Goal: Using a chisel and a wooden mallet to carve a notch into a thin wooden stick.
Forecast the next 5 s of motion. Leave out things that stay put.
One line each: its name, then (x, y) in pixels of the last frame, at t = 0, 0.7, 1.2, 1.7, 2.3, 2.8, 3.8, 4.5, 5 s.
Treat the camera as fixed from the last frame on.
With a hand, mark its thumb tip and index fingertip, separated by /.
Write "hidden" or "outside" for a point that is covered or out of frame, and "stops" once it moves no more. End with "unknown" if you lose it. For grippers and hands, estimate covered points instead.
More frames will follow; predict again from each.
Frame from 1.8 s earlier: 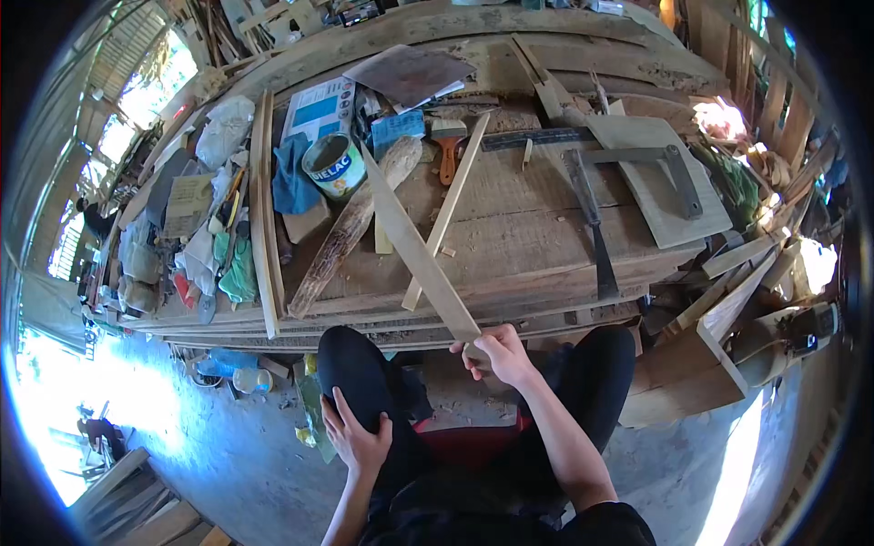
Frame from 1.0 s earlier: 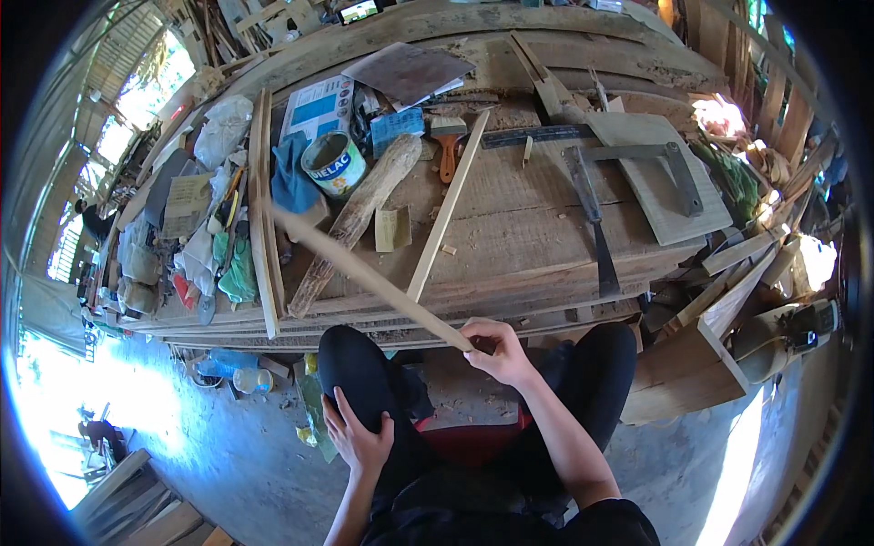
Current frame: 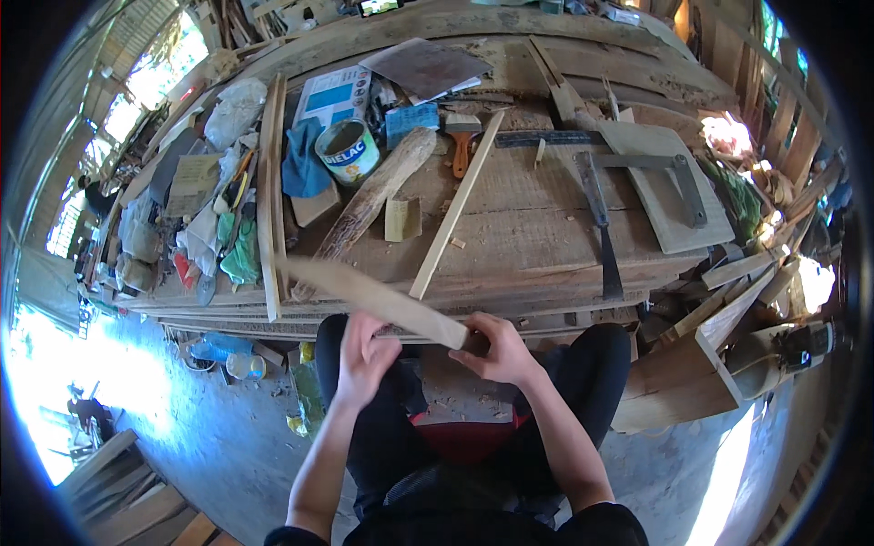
flat pointed wooden blade with notches: (385, 302) (366, 328) (380, 329) (386, 317) (375, 337) (363, 360) (465, 232) (487, 264) (481, 287)
left hand: (393, 346)/(378, 309) (261, 292)/(305, 313) (345, 298)/(341, 278) (325, 311)/(314, 280) (241, 313)/(279, 293) (219, 335)/(243, 328) (373, 353)/(369, 353) (415, 364)/(411, 351) (461, 390)/(443, 359)
right hand: (455, 354)/(470, 339) (440, 378)/(439, 364) (442, 386)/(431, 365) (448, 382)/(439, 359) (439, 373)/(446, 361) (442, 370)/(443, 356) (492, 321)/(484, 317) (478, 321)/(472, 327) outside

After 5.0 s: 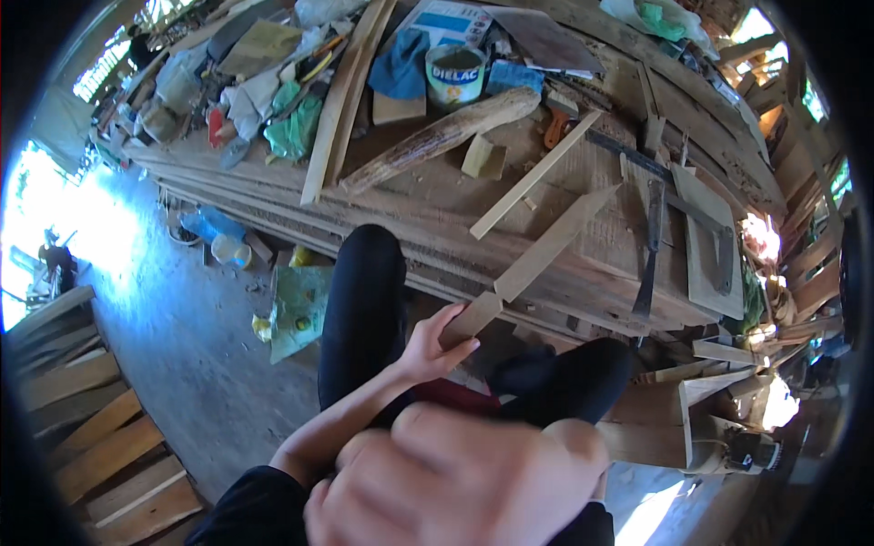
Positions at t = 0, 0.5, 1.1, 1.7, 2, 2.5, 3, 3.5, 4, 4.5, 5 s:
flat pointed wooden blade with notches: (538, 257) (551, 271) (563, 229) (569, 231) (576, 236) (570, 237) (570, 242) (570, 240) (570, 237) (571, 237) (577, 240)
left hand: (478, 347)/(471, 309) (495, 353)/(493, 308) (506, 326)/(509, 265) (519, 340)/(512, 271) (510, 341)/(511, 281) (520, 349)/(522, 324) (528, 327)/(527, 356) (525, 339)/(526, 352) (524, 329)/(530, 336) (518, 317)/(527, 318) (526, 318)/(535, 312)
right hand: (406, 530)/(384, 517) (499, 415)/(527, 417) (649, 236)/(672, 227) (651, 237)/(667, 239) (657, 242)/(672, 245) (653, 237)/(667, 241) stops

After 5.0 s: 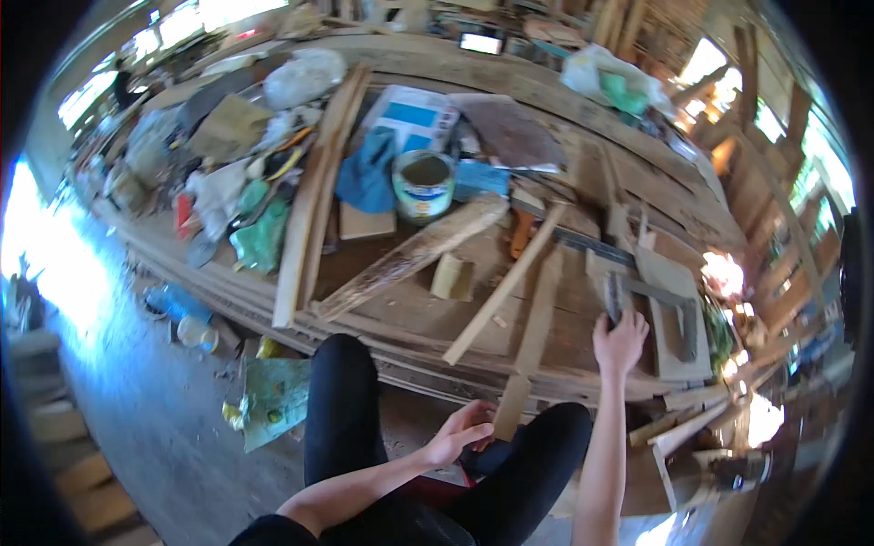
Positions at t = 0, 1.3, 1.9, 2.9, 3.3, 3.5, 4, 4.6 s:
left hand: (491, 421)/(499, 411) (494, 436)/(501, 426) (497, 439)/(502, 422) (491, 435)/(495, 436) (496, 436)/(496, 437) (497, 436)/(496, 437) (488, 437)/(490, 437) (490, 434)/(487, 430)

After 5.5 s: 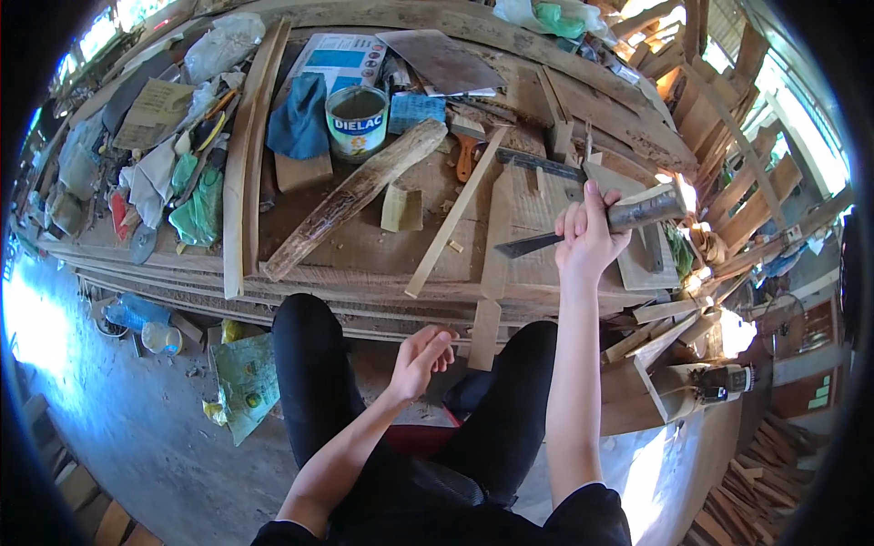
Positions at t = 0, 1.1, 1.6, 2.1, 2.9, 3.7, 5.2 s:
flat pointed wooden blade with notches: (494, 266) (494, 266) (510, 239) (521, 235) stops
thin pale wooden stick: hidden (457, 253) (458, 246) (471, 249) (474, 256) stops
chisel with wooden handle: (594, 225) (536, 388) (540, 351) (547, 354) (624, 330) (518, 186) (489, 181)
rough wooden club mallet: (352, 195) (352, 195) (352, 195) (352, 195) (352, 195) (352, 195) (376, 151)
left hand: (444, 332)/(456, 337) (412, 365)/(400, 379) (431, 356)/(429, 369) (446, 359)/(444, 371) (319, 342)/(295, 314) (315, 342)/(293, 318) (337, 212)/(312, 181)
right hand: (593, 186)/(603, 201) (509, 387)/(520, 358) (525, 345)/(528, 327) (535, 346)/(542, 344) (621, 311)/(625, 317) (488, 161)/(500, 183) (456, 183)/(466, 193)

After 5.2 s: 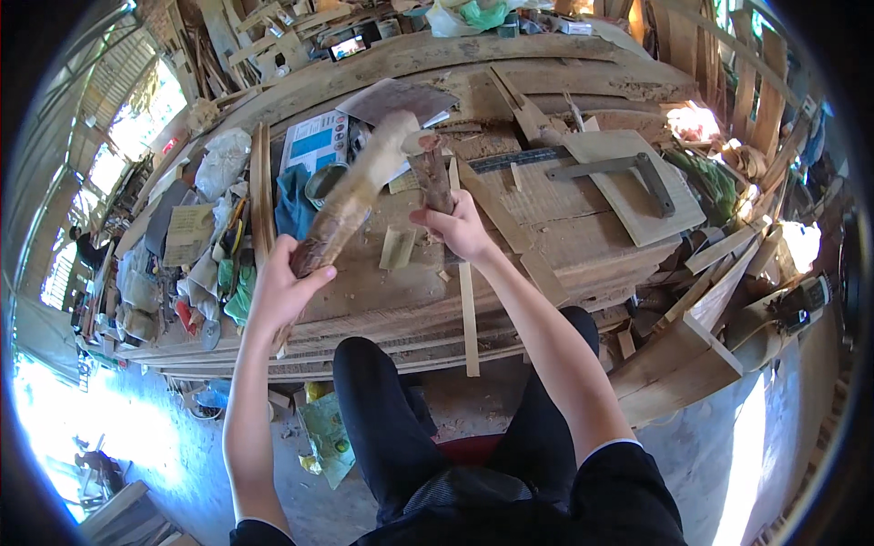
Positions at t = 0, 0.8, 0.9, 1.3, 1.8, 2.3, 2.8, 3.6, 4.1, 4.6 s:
chisel with wooden handle: (440, 202) (433, 203) (431, 204) (432, 207) (434, 210) (430, 209) (436, 201) (430, 203) (421, 207) (420, 203)
rough wooden club mallet: (341, 216) (292, 167) (298, 170) (335, 213) (339, 229) (188, 202) (318, 195) (304, 202) (181, 140) (66, 230)
left hand: (328, 273)/(304, 256) (282, 299)/(248, 241) (284, 290)/(240, 224) (307, 301)/(272, 229) (331, 330)/(295, 276) (245, 304)/(223, 252) (325, 294)/(298, 253) (308, 300)/(277, 250) (228, 261)/(224, 232) (99, 230)/(119, 201)
right hand: (411, 216)/(425, 220) (405, 219)/(416, 222) (405, 220)/(413, 223) (404, 223)/(409, 223) (407, 228)/(411, 228) (404, 226)/(415, 229) (405, 209)/(418, 216) (403, 221)/(413, 226) (392, 223)/(396, 223) (391, 224)/(396, 223)

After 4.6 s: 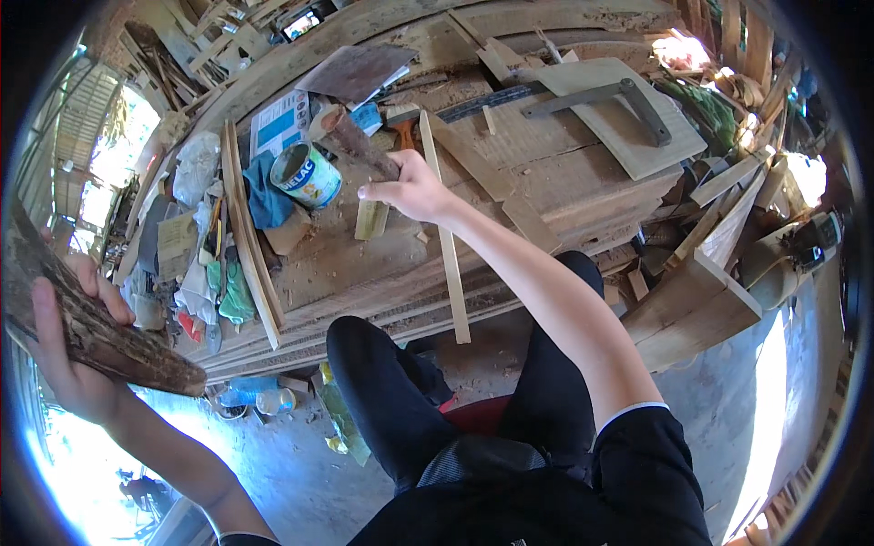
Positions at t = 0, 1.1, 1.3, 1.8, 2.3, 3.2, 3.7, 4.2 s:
chisel with wooden handle: (385, 167) (423, 164) (386, 166) (416, 165) (405, 175) (423, 160) (415, 156) (399, 161)
rough wooden club mallet: (41, 293) (84, 210) (27, 301) (127, 191) (318, 191) (222, 144) (303, 174) hidden
left hand: (67, 283)/(81, 249) (109, 253)/(141, 224) (65, 321)/(74, 298) (145, 268)/(130, 235) (292, 283)/(289, 221) (223, 193)/(222, 172) (303, 245)/(279, 204) unknown
right hand: (358, 194)/(364, 193) (400, 184)/(417, 182) (361, 193)/(377, 190) (390, 185)/(405, 186) (376, 194)/(376, 190) (397, 182)/(413, 180) (390, 187)/(407, 183) (382, 184)/(400, 181)

